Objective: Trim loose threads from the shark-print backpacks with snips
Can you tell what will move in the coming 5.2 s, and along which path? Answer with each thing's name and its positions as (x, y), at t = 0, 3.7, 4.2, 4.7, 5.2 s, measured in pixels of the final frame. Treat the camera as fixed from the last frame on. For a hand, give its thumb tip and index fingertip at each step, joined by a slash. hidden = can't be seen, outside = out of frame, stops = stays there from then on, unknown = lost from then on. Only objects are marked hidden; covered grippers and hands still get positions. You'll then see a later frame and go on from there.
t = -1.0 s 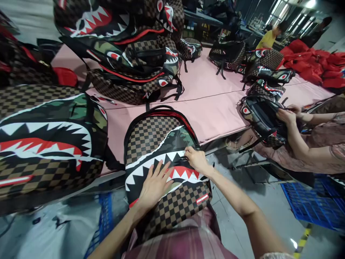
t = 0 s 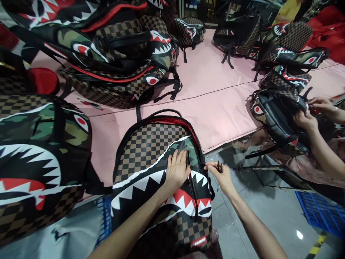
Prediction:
shark-print checkered backpack: (161, 187) hidden hidden (150, 161) (160, 173)
clear pen with black grip: hidden (97, 104) (94, 101) (82, 99) (219, 162)
left hand: (187, 164)/(187, 151) (95, 100)/(101, 102) (92, 100)/(99, 102) (111, 121)/(107, 119) (188, 150)/(187, 146)

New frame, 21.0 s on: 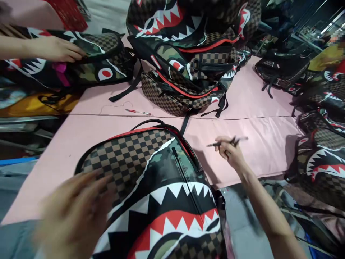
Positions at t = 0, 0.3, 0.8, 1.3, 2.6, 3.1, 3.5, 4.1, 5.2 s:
shark-print checkered backpack: (159, 201) (160, 215) outside outside outside outside outside outside (150, 254)
black thread snips: (234, 142) (235, 190) hidden hidden hidden hidden hidden hidden (199, 227)
clear pen with black grip: (227, 142) (237, 187) (236, 243) outside outside outside outside outside (184, 212)
left hand: (133, 189)/(140, 177) (195, 176)/(190, 169) (184, 237)/(191, 217) outside/(196, 256) outside outside outside outside (178, 196)/(183, 204)
right hand: (220, 141)/(215, 141) (222, 186)/(222, 186) (210, 239)/(208, 235) outside outside outside outside outside (185, 248)/(190, 242)

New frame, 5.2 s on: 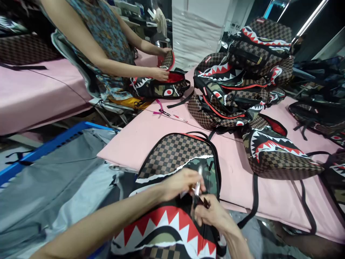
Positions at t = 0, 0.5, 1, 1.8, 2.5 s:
shark-print checkered backpack: (170, 201) (179, 173) (179, 177) (185, 230) (184, 239)
black thread snips: (205, 204) (232, 173) (215, 169) outside outside
clear pen with black grip: (198, 186) (176, 137) (167, 117) stops
right hand: (193, 210)/(195, 213) (223, 168)/(220, 171) (212, 165)/(212, 157) outside outside

